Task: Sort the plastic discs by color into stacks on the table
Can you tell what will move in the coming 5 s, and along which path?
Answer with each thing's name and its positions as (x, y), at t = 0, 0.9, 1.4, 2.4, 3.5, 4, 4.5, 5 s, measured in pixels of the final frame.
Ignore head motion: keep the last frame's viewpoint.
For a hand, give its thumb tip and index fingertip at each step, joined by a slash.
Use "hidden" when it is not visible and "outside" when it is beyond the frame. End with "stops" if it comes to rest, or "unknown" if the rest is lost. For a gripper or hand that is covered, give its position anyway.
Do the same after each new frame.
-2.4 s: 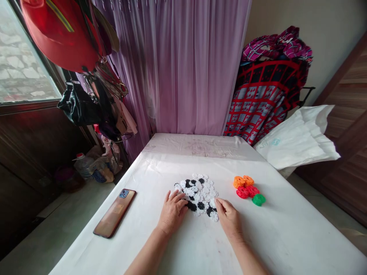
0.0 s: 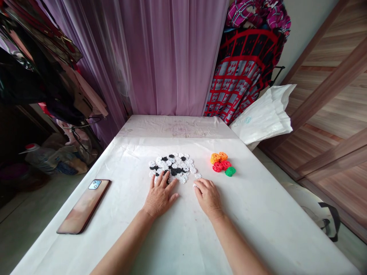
white plastic disc: hidden (194, 170) (194, 170) (188, 185) hidden hidden hidden hidden
left hand: (177, 195)/(177, 179) (141, 174)/(139, 167) stops
right hand: (197, 186)/(192, 184) (196, 174)/(195, 170) (196, 175)/(195, 171) (190, 188)/(188, 184) (191, 189)/(191, 186) (190, 189)/(189, 185) (193, 176)/(193, 172) (194, 177)/(194, 173)

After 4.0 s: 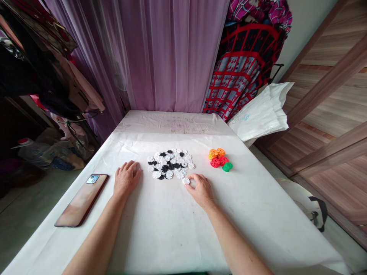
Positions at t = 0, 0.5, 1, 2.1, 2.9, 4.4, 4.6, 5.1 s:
white plastic disc: (191, 166) (191, 166) (191, 166) (186, 179) hidden hidden hidden hidden
right hand: (188, 183)/(187, 179) (191, 171)/(191, 167) (192, 172)/(192, 168) (186, 181)/(186, 177) (188, 180)/(189, 176) (191, 178)/(191, 173) (188, 183)/(187, 179) (186, 183)/(184, 177)

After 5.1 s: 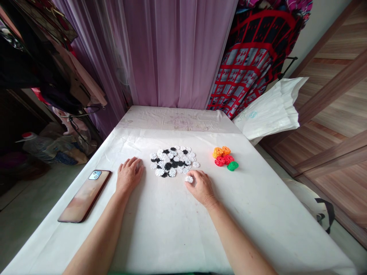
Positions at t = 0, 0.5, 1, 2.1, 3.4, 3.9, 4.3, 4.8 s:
right hand: (189, 181)/(187, 176) (195, 171)/(195, 167) (196, 170)/(198, 166) (198, 170)/(198, 165) (198, 187)/(194, 187) (198, 185)/(193, 185) (185, 172)/(188, 168) (189, 171)/(191, 165)

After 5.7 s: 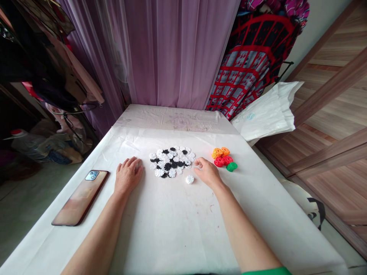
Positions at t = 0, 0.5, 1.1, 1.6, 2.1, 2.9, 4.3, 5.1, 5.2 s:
right hand: (195, 170)/(193, 166) (189, 165)/(189, 160) (193, 181)/(192, 175) (196, 173)/(192, 171) (193, 167)/(188, 165) (190, 165)/(189, 160) (186, 174)/(184, 172) (193, 176)/(192, 168) (194, 179)/(193, 171)

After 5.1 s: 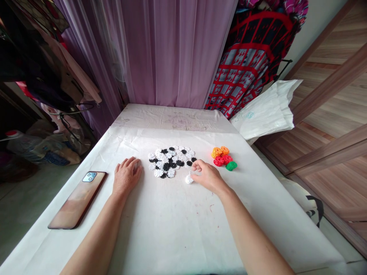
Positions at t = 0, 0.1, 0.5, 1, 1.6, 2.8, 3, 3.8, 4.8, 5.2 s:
stack of white plastic discs: (189, 180) (189, 180) (189, 180) (189, 180) (189, 180) (189, 180) (189, 180) (199, 174) (222, 169) (223, 168)
right hand: (193, 176)/(192, 168) (194, 178)/(192, 170) (193, 179)/(191, 172) (174, 175)/(173, 171) (182, 174)/(183, 163) (201, 182)/(194, 185) (203, 183)/(196, 184) (200, 178)/(203, 165) (221, 175)/(224, 171) (222, 178)/(219, 173)

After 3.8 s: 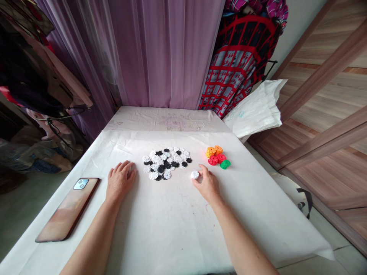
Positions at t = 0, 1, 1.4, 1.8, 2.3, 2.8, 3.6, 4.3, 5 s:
stack of white plastic discs: (194, 175) (217, 168) stops
left hand: (134, 169)/(134, 164) (134, 169)/(133, 164) (133, 169)/(132, 163) (134, 169)/(132, 164) (134, 169)/(132, 164) (134, 169)/(132, 164) (134, 169)/(133, 164) (150, 179)/(152, 167) (154, 182)/(158, 177)
right hand: (195, 178)/(198, 165) (216, 174)/(219, 170) (217, 177)/(214, 172) (218, 176)/(216, 172) (214, 176)/(212, 170) (214, 173)/(213, 170) (167, 170)/(167, 160) (175, 181)/(173, 170) (182, 179)/(181, 176)

